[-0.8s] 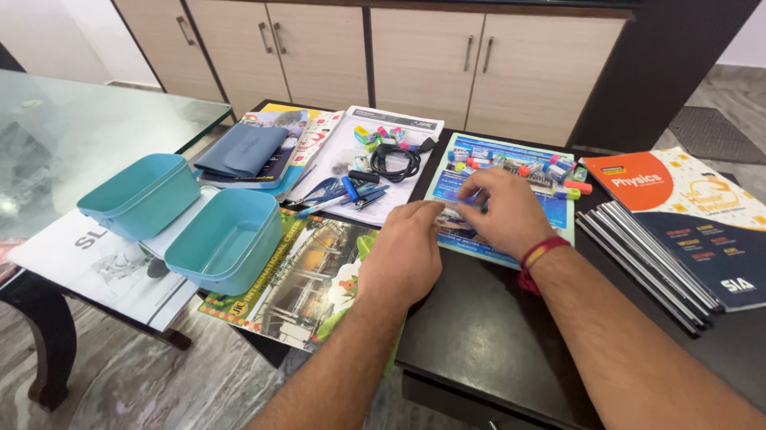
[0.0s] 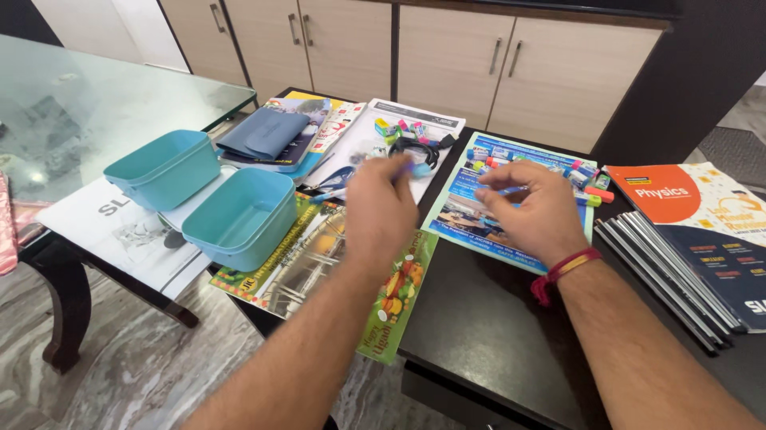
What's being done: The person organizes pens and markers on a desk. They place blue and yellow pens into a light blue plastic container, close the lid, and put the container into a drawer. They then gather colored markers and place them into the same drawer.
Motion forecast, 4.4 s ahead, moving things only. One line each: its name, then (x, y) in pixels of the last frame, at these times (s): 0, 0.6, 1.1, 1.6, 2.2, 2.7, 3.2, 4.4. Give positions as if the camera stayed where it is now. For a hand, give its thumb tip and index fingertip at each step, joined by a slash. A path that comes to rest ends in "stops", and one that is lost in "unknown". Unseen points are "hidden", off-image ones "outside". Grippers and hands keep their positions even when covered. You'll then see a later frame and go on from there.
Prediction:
bunch of small colorful erasers: (545, 171) (545, 171) (545, 171) (523, 160) (498, 155) (498, 164) (493, 166) (541, 221)
small teal stationery piece: (419, 171) (374, 168) stops
left hand: (406, 172)/(408, 159) (449, 191)/(470, 159) (471, 203)/(477, 147) (473, 206)/(477, 146) (472, 209)/(470, 133) (474, 207)/(465, 129) (469, 200)/(461, 131) (479, 211)/(477, 179)
right hand: (481, 192)/(481, 181) (508, 200)/(504, 184) (539, 172)/(578, 142) (524, 180)/(560, 167) (477, 179)/(507, 131) (484, 183)/(487, 165) (474, 188)/(475, 146) (507, 247)/(509, 217)

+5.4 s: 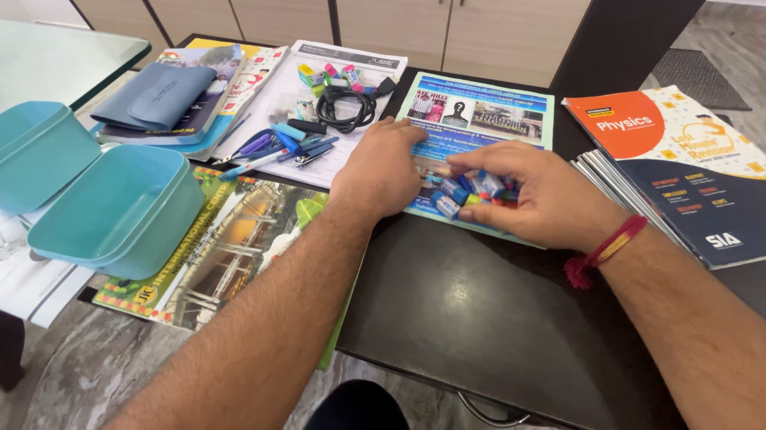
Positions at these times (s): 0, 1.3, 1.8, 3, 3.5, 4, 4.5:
bunch of small colorful erasers: (469, 190) (404, 173) (415, 174) (408, 169) (394, 172) (399, 169) (401, 171)
left hand: (407, 167)/(422, 136) (384, 106)/(404, 109) (389, 107)/(408, 108) (385, 102)/(404, 101) (377, 97)/(403, 98) stops
right hand: (468, 221)/(452, 169) (424, 170)/(394, 165) (426, 194)/(411, 156) (402, 192)/(399, 147) (401, 180)/(401, 131) (414, 188)/(408, 148) (411, 187)/(410, 141)

